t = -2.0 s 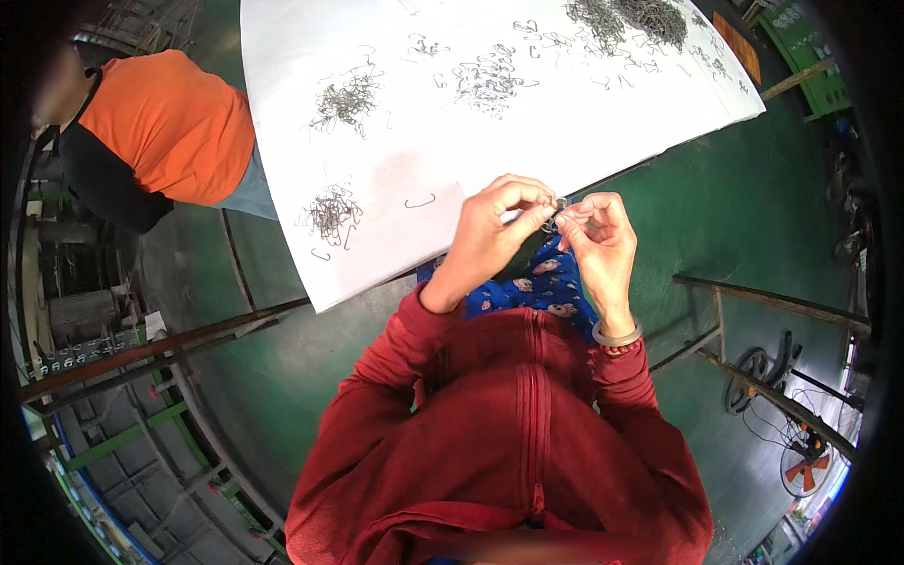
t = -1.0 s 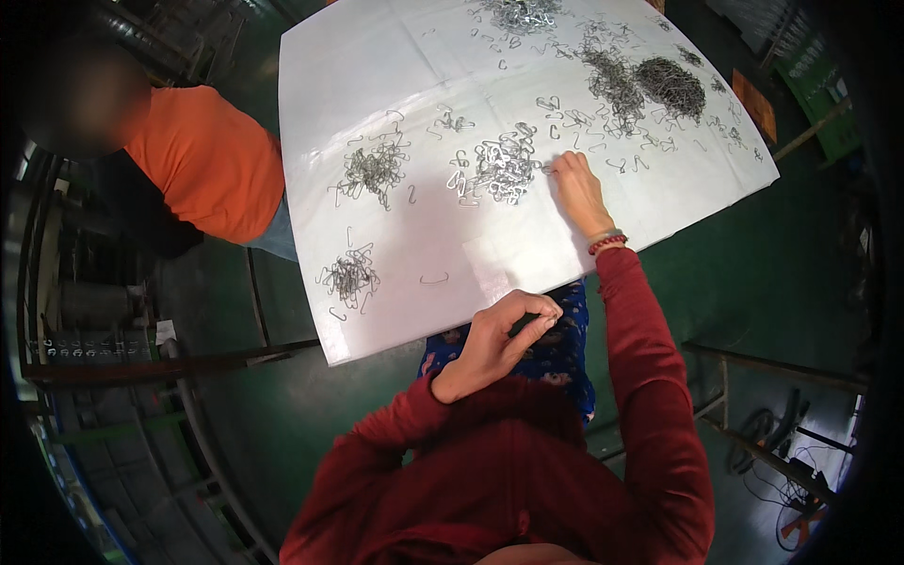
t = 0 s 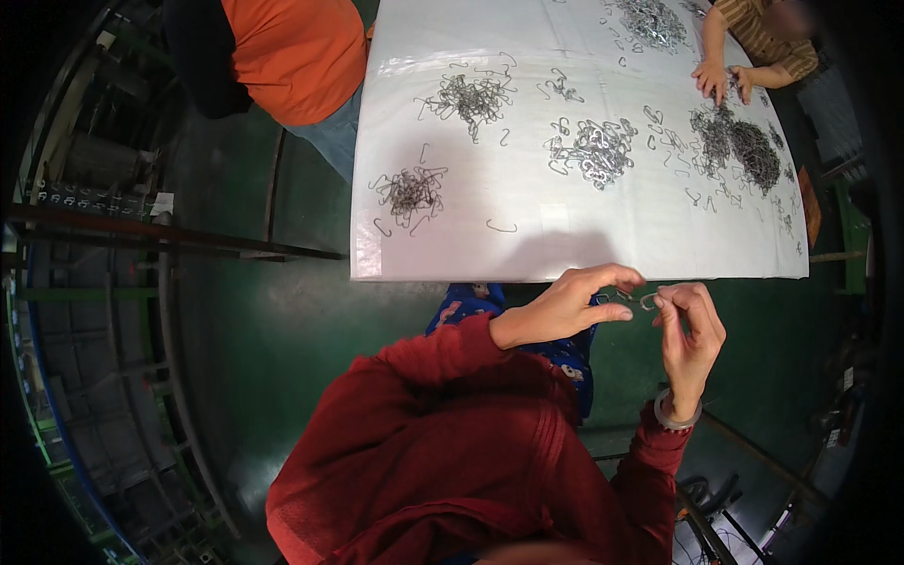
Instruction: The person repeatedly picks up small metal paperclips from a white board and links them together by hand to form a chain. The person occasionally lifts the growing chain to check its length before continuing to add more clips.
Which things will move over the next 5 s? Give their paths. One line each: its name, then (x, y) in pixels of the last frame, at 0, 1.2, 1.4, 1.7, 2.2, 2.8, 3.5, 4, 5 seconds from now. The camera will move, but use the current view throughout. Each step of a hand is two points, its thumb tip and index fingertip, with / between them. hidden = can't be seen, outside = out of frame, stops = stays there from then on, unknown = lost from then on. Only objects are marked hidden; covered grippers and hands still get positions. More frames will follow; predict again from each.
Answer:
chain of linked metal clips: (617, 294) (624, 302) (620, 301) (616, 298) (600, 309) (608, 318) (638, 312) (622, 314) (614, 330)
thin wire hook: hidden (638, 303) (636, 301) (632, 301) (615, 310) (622, 320) (647, 313) hidden hidden
flat silver clip: hidden hidden hidden hidden (611, 182) (624, 202) (656, 310) (658, 318) (638, 331)
left hand: (626, 300)/(634, 281) (629, 309)/(632, 300) (627, 307)/(630, 298) (622, 303)/(626, 297) (608, 309)/(610, 304) (614, 323)/(616, 318) (640, 314)/(645, 305) (604, 279)/(612, 255) (495, 143)/(494, 143)
right hand: (662, 296)/(664, 293) (641, 313)/(647, 305) (635, 312)/(640, 304) (668, 269)/(672, 252) (616, 188)/(615, 175) (632, 200)/(630, 190) (660, 320)/(669, 310) (660, 318)/(673, 321) (636, 335)/(656, 333)

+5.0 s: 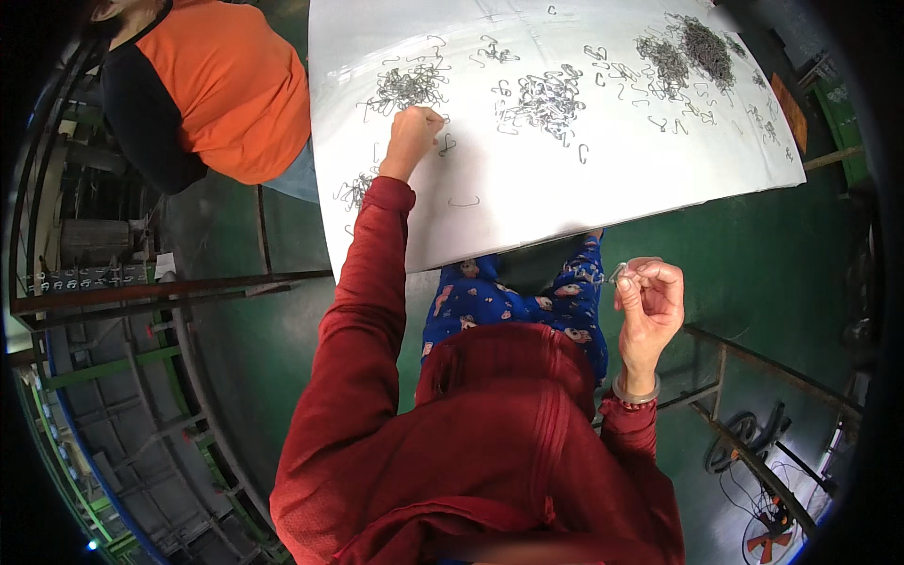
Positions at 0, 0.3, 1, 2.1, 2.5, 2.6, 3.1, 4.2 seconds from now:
chain of linked metal clips: (593, 278) (592, 273) (609, 262) (613, 253) (608, 257) (594, 261) (582, 259) (602, 268)
thin wire hook: (442, 121) (506, 157) (616, 256) (621, 247) hidden hidden hidden hidden
thin wire hook: hidden hidden hidden hidden hidden hidden (421, 120) (613, 263)
left hand: (442, 124)/(442, 124) (503, 157)/(502, 156) (599, 253)/(602, 248) (614, 253)/(617, 243) (600, 248)/(601, 232) (556, 207)/(550, 193) (434, 137)/(433, 134) (599, 259)/(602, 250)
right hand: (619, 278)/(640, 271) (607, 277)/(631, 266) (621, 259)/(633, 242) (638, 258)/(645, 239) (635, 256)/(655, 243) (634, 259)/(654, 247) (631, 264)/(650, 252) (615, 271)/(638, 250)

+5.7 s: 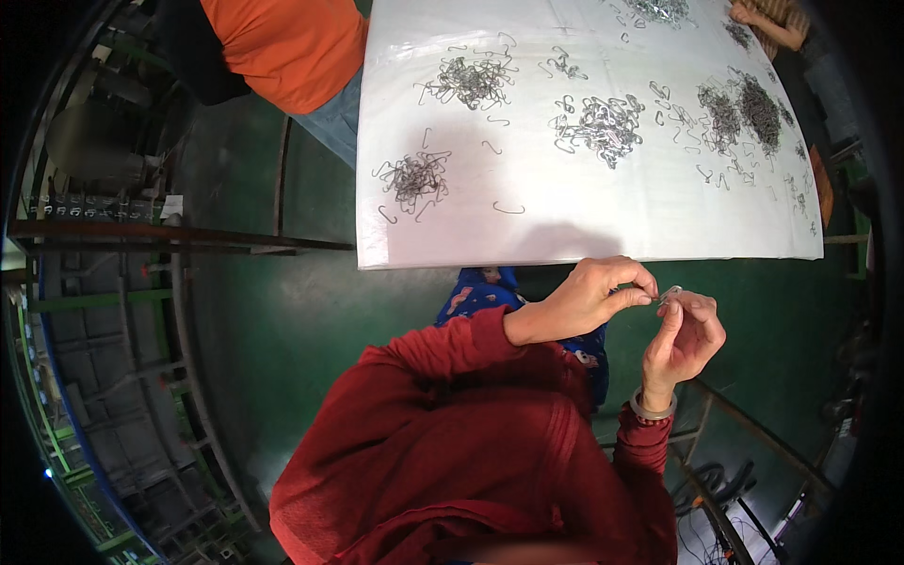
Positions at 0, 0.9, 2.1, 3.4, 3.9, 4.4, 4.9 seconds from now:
chain of linked metal clips: (647, 297) (596, 306) hidden (580, 292) (582, 300) (586, 305) (590, 304)
flat silver clip: (671, 294) (658, 314) hidden hidden hidden hidden hidden
flat silver clip: hidden hidden (570, 141) (652, 302) (639, 311) (640, 309) (636, 300)
thin wire hook: hidden hidden hidden hidden hidden (410, 200) (477, 182)
left hand: (644, 301)/(649, 288) (561, 187)/(563, 183) (625, 315)/(627, 309) (527, 243)/(523, 225) (413, 208)/(406, 207) (413, 210)/(409, 209) (469, 197)/(472, 189)
right hand: (672, 304)/(695, 304) (659, 322)/(682, 322) (570, 156)/(570, 154) (663, 298)/(664, 292) (648, 307)/(651, 299) (650, 304)/(651, 297) (647, 302)/(650, 283)

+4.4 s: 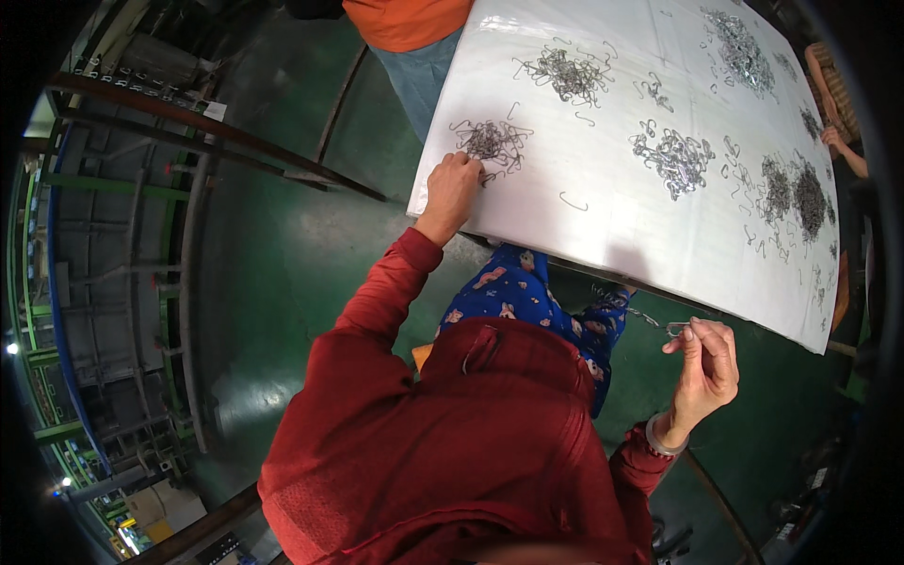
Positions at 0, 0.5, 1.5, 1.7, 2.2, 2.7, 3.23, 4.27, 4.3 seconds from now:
chain of linked metal clips: (631, 311) (636, 311) (674, 326) (669, 328) (658, 327) (659, 330) (666, 329) (628, 306) (627, 305)
thin wire hook: (477, 164) (557, 166) (679, 329) (674, 331) (665, 331) (667, 336) (679, 338) hidden hidden
flat silver clip: hidden hidden hidden hidden hidden (666, 178) (698, 262) (700, 322) (699, 322)
left hand: (477, 175)/(474, 173) (546, 178)/(550, 171) (668, 322)/(676, 318) (665, 325)/(672, 321) (658, 329)/(665, 324) (659, 332)/(666, 327) (668, 334)/(675, 328) (521, 148)/(524, 141) (501, 139)/(502, 134)
right hand: (687, 328)/(692, 321) (684, 326)/(692, 309) (683, 185)/(675, 166) (645, 147)/(631, 128) (650, 156)/(648, 153) (665, 182)/(665, 182) (704, 266)/(698, 258) (709, 322)/(718, 320) (708, 322)/(717, 320)

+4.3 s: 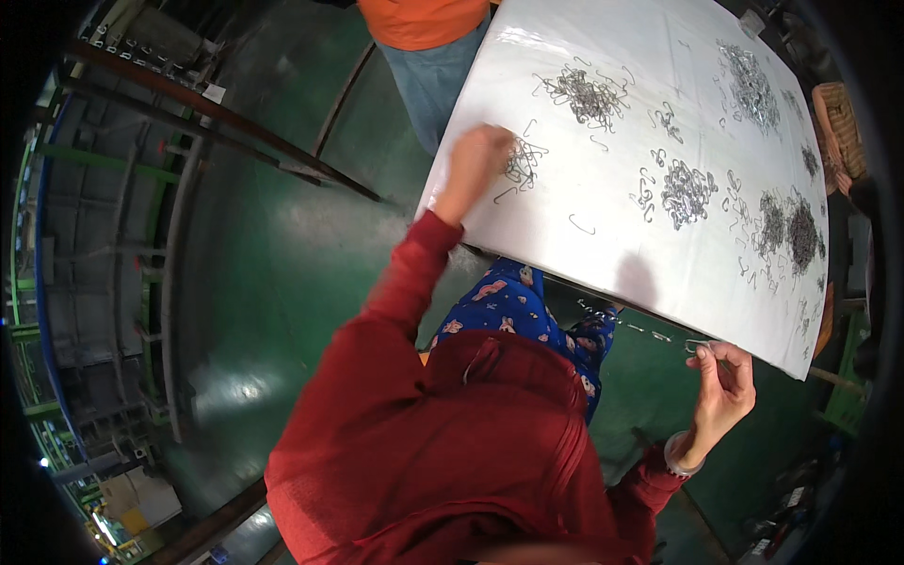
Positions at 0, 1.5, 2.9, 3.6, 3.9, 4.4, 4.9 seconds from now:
chain of linked metal clips: (630, 326) (695, 337) (682, 339) (642, 314) (646, 315) (675, 339) (739, 412)
thin wire hook: hidden hidden (610, 143) (612, 147) (613, 148) (728, 356) (794, 480)
left hand: (516, 151)/(517, 146) (693, 338)/(695, 334) (682, 340)/(687, 333) (610, 148)/(610, 145) (602, 149)/(603, 146) (687, 334)/(693, 332) (770, 440)/(777, 437)
right hand: (704, 347)/(712, 346) (697, 349)/(706, 338) (690, 356)/(693, 353) (686, 344)/(691, 343) (679, 345)/(684, 345) (681, 347)/(687, 347) (751, 449)/(771, 449)

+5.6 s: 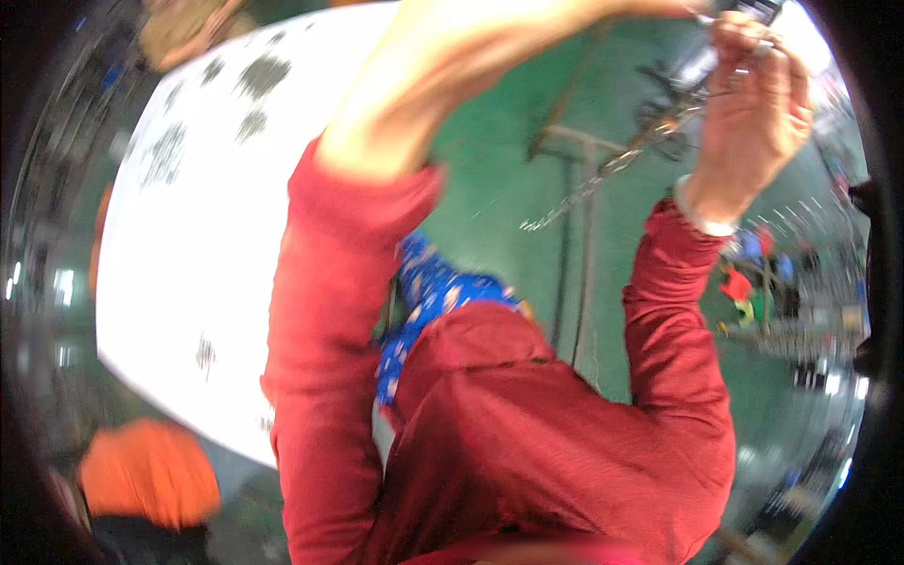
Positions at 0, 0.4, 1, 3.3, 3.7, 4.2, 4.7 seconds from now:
chain of linked metal clips: (624, 158) (779, 225) (820, 212) hidden hidden hidden hidden
left hand: (591, 48)/(599, 8) (395, 192)/(399, 183) (361, 227)/(367, 212) (222, 390)/(224, 396) (255, 412)/(255, 414) (212, 380)/(210, 376) (225, 362)/(229, 359)

